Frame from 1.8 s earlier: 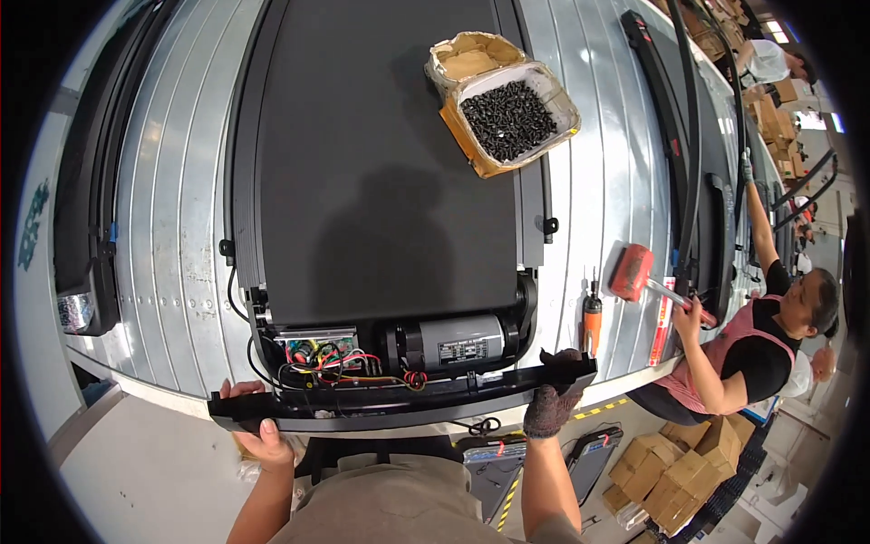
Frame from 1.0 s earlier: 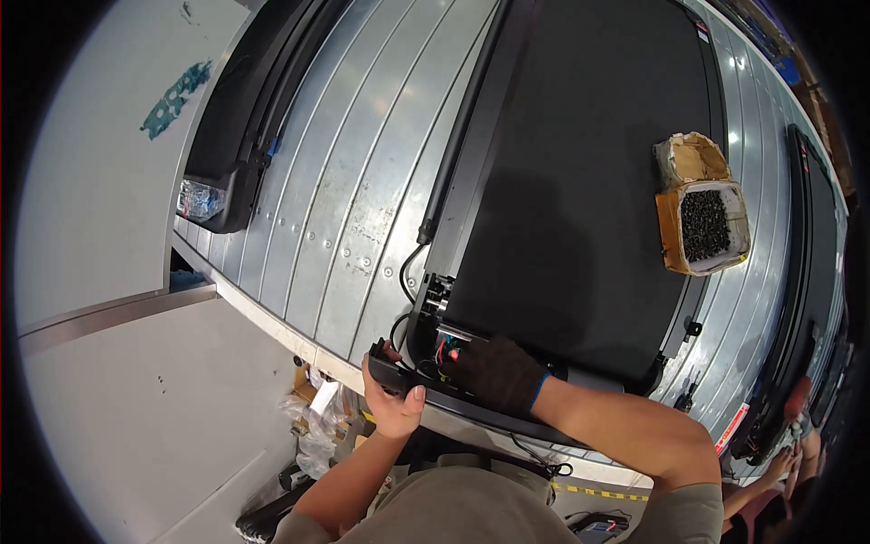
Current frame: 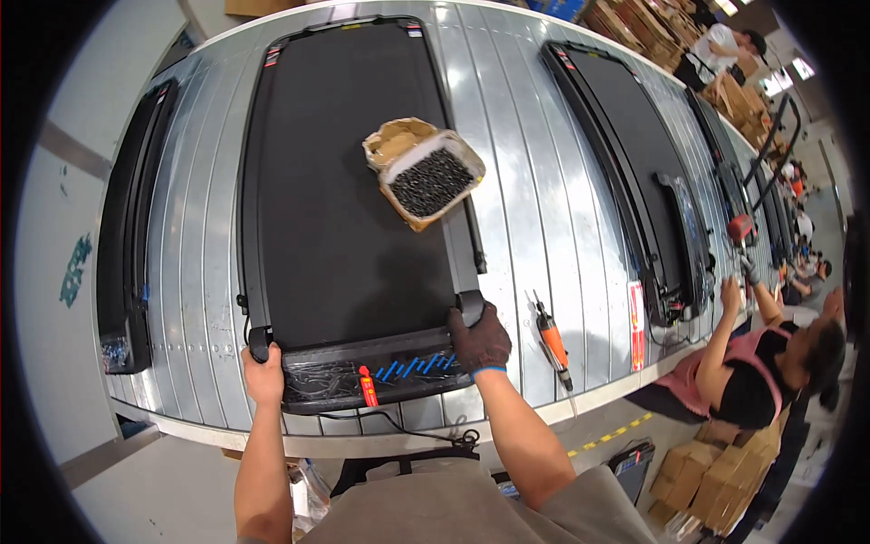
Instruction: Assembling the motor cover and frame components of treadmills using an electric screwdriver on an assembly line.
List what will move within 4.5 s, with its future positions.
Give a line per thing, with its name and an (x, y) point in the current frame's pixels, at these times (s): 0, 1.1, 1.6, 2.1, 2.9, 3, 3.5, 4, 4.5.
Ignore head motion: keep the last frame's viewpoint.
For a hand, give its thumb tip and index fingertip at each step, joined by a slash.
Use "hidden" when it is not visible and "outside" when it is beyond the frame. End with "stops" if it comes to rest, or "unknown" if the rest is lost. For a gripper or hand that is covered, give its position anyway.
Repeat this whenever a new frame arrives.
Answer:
black plastic-wrapped motor cover with blue stripes: (374, 373) (314, 365) (362, 328) (405, 319) stops
black treadmill base: (356, 211) (356, 211) (336, 205) (352, 202) stops
cardboard box of black screws: (426, 177) (426, 177) (426, 177) (426, 177) (426, 177) (426, 177) (426, 177) (426, 177) (290, 193)
orange electric screwdriver: (552, 341) (552, 341) (552, 341) (552, 341) (511, 304) (495, 300) (427, 342) (396, 340) (407, 378)
black power cord with plug: (455, 438) (455, 438) (394, 404) (308, 272) (256, 239) stops
left hand: (273, 346)/(255, 348) (188, 327)/(188, 330) (244, 296)/(248, 304) (299, 310)/(309, 302) (368, 393)/(376, 351) (336, 391)/(341, 348) (271, 304)/(284, 246) (265, 135)/(268, 84) (260, 203)/(262, 186)
right hand: (455, 312)/(480, 311) (337, 342)/(343, 347) (395, 408)/(398, 397) (340, 235)/(346, 213) (499, 317)/(523, 306) (482, 312)/(498, 305) (378, 345)/(394, 330) (336, 336)/(369, 320) (375, 382)/(396, 375)

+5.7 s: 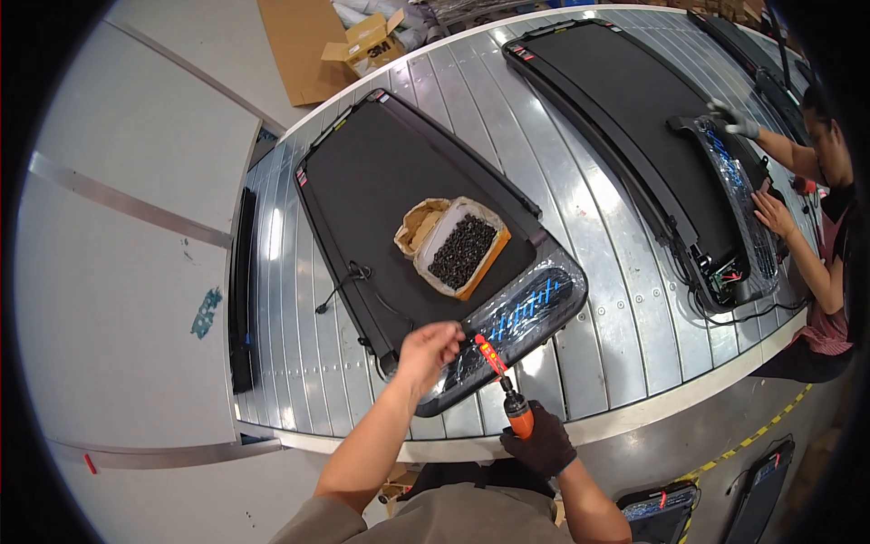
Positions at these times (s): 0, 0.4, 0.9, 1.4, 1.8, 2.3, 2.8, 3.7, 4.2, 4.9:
orange electric screwdriver: (519, 416) (514, 426) (539, 452) (480, 414) (473, 418) (457, 431) (460, 419) (515, 432) (468, 440) (425, 402)
left hand: (451, 327)/(457, 328) (459, 377)/(469, 381) (498, 403)/(505, 404) (555, 359)/(547, 375) (549, 363)/(549, 367) (662, 425)/(677, 355) (624, 411)/(635, 354) (441, 353)/(448, 350) (423, 379)/(428, 384) (402, 341)/(410, 342)
right hand: (503, 440)/(522, 415) (516, 454)/(531, 421) (539, 479)/(555, 444) (476, 410)/(485, 402) (458, 412)/(476, 408) (417, 438)/(437, 429) (382, 472)/(402, 462) (501, 455)/(526, 433) (461, 464)/(483, 442) (411, 421)/(437, 404)

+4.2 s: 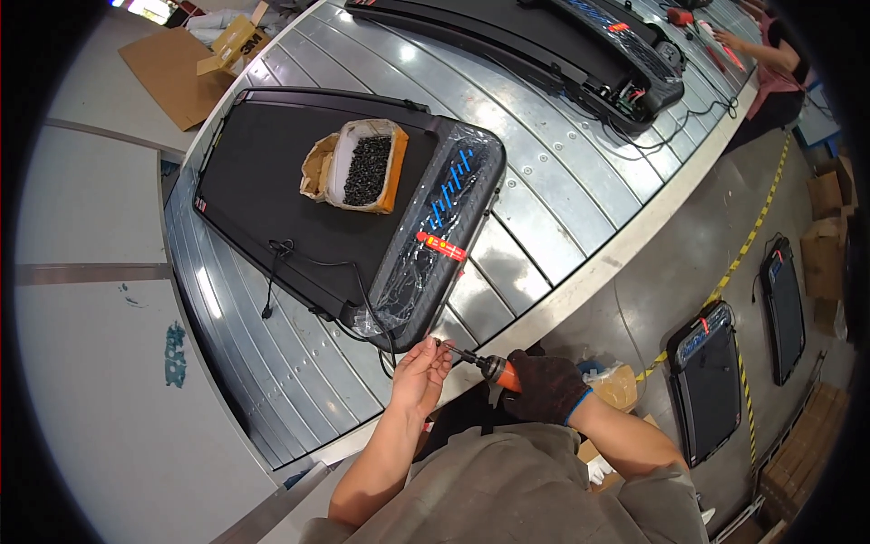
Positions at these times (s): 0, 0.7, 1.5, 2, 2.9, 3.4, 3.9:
orange electric screwdriver: (503, 373) (446, 360) (447, 392) (456, 386) (548, 351) (476, 345) (483, 354)
left hand: (429, 340)/(436, 343) (390, 317)/(398, 315) (370, 322)/(350, 290) (397, 330)/(370, 295) (404, 216)/(401, 217) (419, 294)/(426, 294) (411, 314)/(419, 314)
right hand: (509, 400)/(517, 369) (440, 386)/(454, 358) (446, 419)/(453, 388) (458, 412)/(467, 384) (539, 373)/(559, 347) (472, 375)/(489, 340) (484, 381)/(495, 348)

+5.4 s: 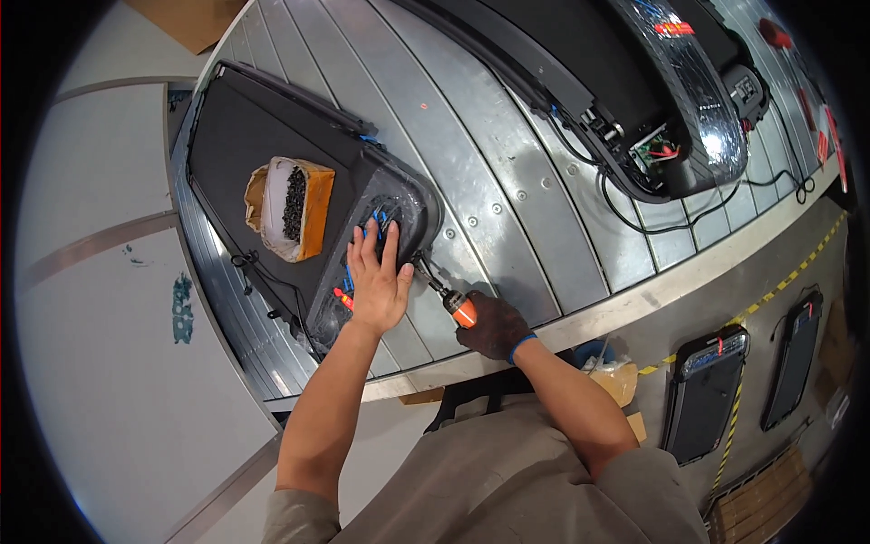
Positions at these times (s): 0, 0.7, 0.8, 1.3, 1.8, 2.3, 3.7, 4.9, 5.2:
black treadmill base: (285, 197) (285, 197) (285, 197) (357, 170) (334, 174) stops
orange electric screwdriver: (461, 310) (590, 207) (591, 188) (677, 174) (665, 180) (655, 185) (610, 243) (587, 281) (588, 283)
black power cord with plug: (246, 261) (246, 261) (246, 261) (246, 261) (246, 261) (302, 180) (288, 212) stops
left hand: (410, 266)/(393, 227) (399, 300)/(371, 300) (412, 298)/(385, 297) (521, 266)/(497, 255) (380, 243)/(372, 254) (347, 170)/(338, 167) (397, 250)/(391, 251) (494, 286)/(485, 291) (490, 297)/(483, 300)
right hand: (463, 332)/(470, 311) (586, 226)/(601, 199) (577, 200)/(589, 171) (479, 77)/(481, 84) (548, 116)/(556, 106) (661, 205)/(670, 180) (614, 273)/(602, 253) (603, 302)/(590, 270) (607, 306)/(588, 272)

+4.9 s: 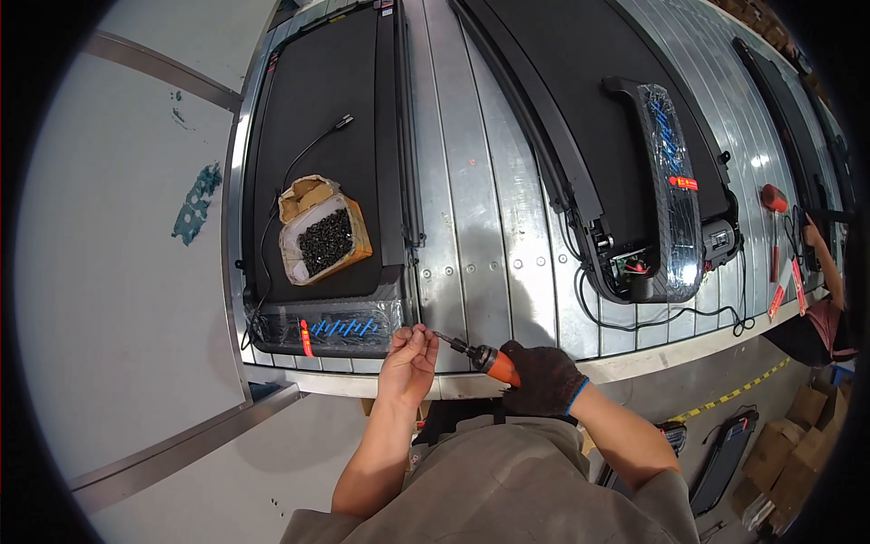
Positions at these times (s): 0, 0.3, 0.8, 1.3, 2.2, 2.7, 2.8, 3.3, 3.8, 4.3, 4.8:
cardboard box of black screws: (322, 234) (322, 234) (322, 234) (322, 234) (322, 234) (322, 234) (322, 234) (340, 258) (453, 115) (574, 53) (574, 53)
orange electric screwdriver: (499, 366) (500, 366) (500, 361) (500, 369) (448, 335) (445, 332) (441, 326) (552, 333) (692, 315) (702, 294) (757, 243)
black plastic-wrapped motor cover with blue stripes: (673, 188) (673, 188) (673, 188) (673, 188) (673, 188) (673, 188) (673, 188) (673, 188) (673, 188) (591, 224) (570, 260)
left hand: (417, 336)/(407, 337) (409, 343)/(402, 343) (412, 350)/(409, 353) (414, 366)/(408, 361) (379, 364)/(387, 358) (352, 328)/(354, 326) (356, 320)/(357, 318) (319, 302)/(321, 297) (409, 162)/(414, 155) (480, 279)/(445, 239) (518, 381)/(491, 325)
right hand: (508, 393)/(509, 360) (510, 398)/(507, 361) (515, 397)/(507, 362) (516, 406)/(502, 374) (475, 377)/(463, 349) (474, 360)/(463, 349) (470, 359)/(460, 335) (543, 362)/(541, 327) (589, 315)/(547, 282) (677, 309)/(699, 297) (560, 196)/(579, 154)

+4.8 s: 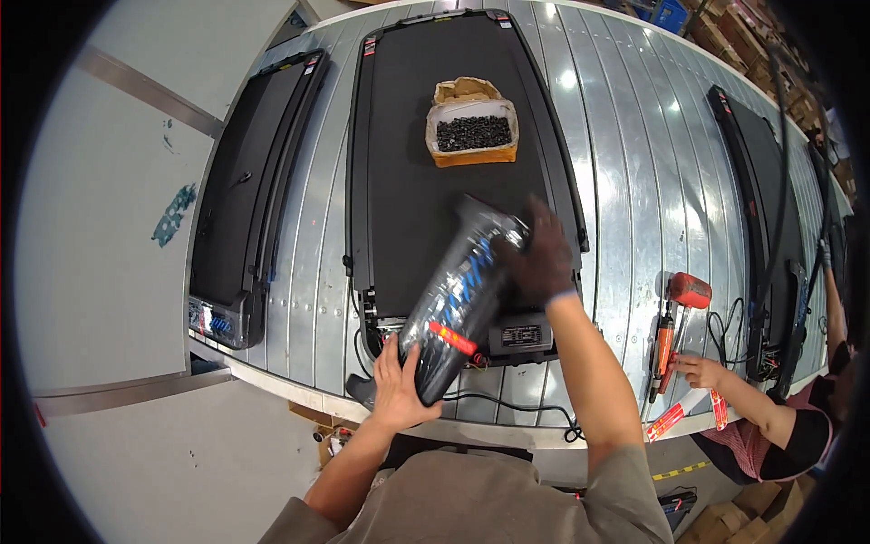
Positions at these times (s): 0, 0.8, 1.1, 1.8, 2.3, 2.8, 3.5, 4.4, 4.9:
orange electric screwdriver: (662, 350) (662, 350) (662, 350) (662, 350) (662, 350) (662, 350) (662, 350) (637, 346) (593, 330)
black plastic-wrapped motor cover with blue stripes: (453, 310) (520, 411) (506, 418) (458, 425) (457, 348) (448, 348) (404, 406) (664, 322) (664, 322)
black treadmill base: (459, 184) (459, 184) (459, 184) (459, 184) (459, 184) (426, 181) (456, 217) (594, 199) (594, 199)
left hand: (436, 399)/(416, 343) (426, 426)/(391, 382) (387, 434)/(356, 392) (310, 436)/(284, 396) (364, 339)/(348, 347) (361, 324)/(335, 324) (304, 350)/(301, 342) (511, 327)/(480, 327) (466, 130)/(464, 126)
right hand: (500, 241)/(529, 203) (670, 411)/(677, 384) (650, 418)/(673, 391) (600, 426)/(630, 397) (567, 319)/(591, 316) (541, 231)/(574, 221) (573, 342)/(614, 330) (586, 358)/(595, 347) (503, 338)/(525, 317)

